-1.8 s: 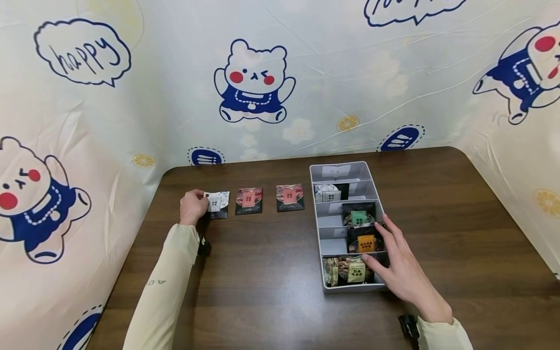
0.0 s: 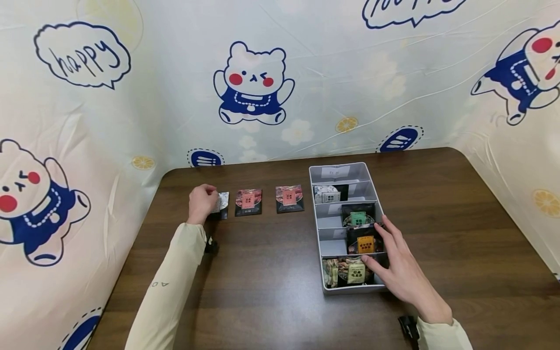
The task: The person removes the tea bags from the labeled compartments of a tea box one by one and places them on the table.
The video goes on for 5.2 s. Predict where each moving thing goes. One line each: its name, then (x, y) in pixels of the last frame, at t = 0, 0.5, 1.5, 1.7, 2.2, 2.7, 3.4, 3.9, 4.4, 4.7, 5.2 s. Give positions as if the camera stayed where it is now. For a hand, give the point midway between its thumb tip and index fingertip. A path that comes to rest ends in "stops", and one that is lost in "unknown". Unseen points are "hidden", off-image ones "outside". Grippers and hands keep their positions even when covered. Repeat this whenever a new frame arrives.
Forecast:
white and black tea bag: (331, 193) (331, 193) (331, 193) (331, 193) (331, 193) (333, 194) (333, 194) (333, 193) (331, 186) (332, 182) (332, 178)
left hand: (207, 190) (247, 191) (308, 188) (309, 187) (308, 188) (308, 187) (311, 186) (311, 184) (308, 175) (308, 173) (309, 170)

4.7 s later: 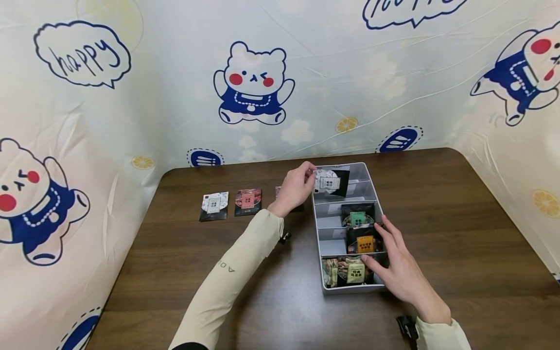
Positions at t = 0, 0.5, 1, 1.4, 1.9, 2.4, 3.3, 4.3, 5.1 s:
white and black tea bag: (332, 182) (332, 178) (327, 178) (318, 182) (305, 184) (291, 190) (291, 219) (291, 234) (293, 237)
left hand: (308, 173) (309, 170) (303, 171) (296, 174) (281, 178) (267, 184) (268, 212) (268, 227) (267, 233)

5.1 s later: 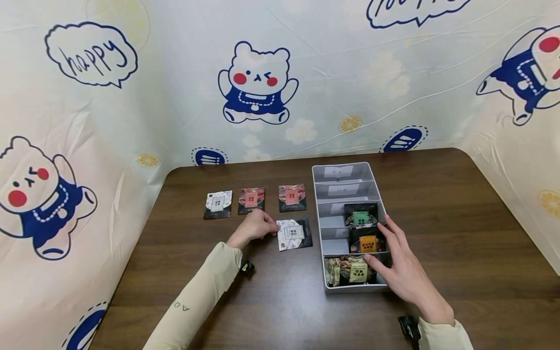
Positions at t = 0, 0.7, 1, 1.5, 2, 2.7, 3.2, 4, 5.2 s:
left hand: (270, 232) (268, 231) (268, 228) (286, 212) (321, 208) (340, 214) (341, 216) (348, 221) (340, 208)

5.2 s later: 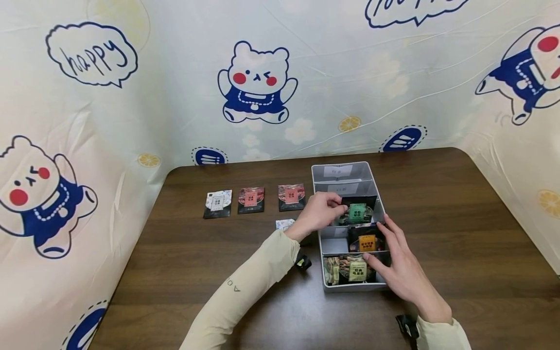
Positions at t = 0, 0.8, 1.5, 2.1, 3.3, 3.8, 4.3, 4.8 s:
green-label tea bag: (358, 211) (340, 201) (318, 206) (294, 213) (252, 225) (248, 230) stops
left hand: (339, 207) (321, 196) (297, 200) (272, 206) (231, 218) (226, 223) (227, 228) (226, 229)

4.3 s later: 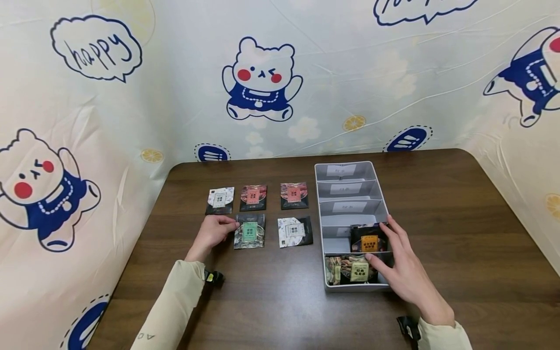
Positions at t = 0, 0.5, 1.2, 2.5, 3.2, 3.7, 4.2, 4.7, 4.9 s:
left hand: (229, 226) (228, 226) (226, 227) (299, 219) (344, 226) stops

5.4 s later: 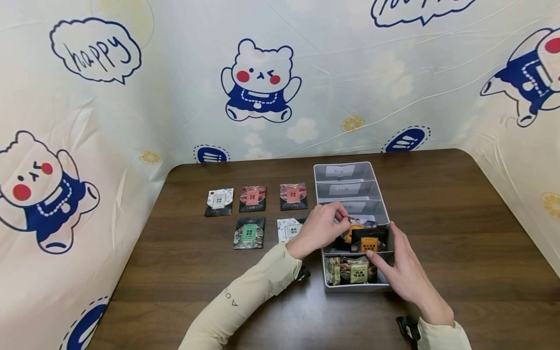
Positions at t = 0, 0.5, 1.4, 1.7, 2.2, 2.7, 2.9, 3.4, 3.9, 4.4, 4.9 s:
orange-label tea bag: (355, 232) (353, 230) (353, 228) (350, 229) (343, 223) (331, 214) (326, 214) (319, 219) (302, 228) (276, 229) (250, 231)
left hand: (340, 220) (336, 215) (336, 217) (334, 217) (326, 213) (313, 204) (308, 204) (300, 209) (285, 216) (259, 218) (230, 221)

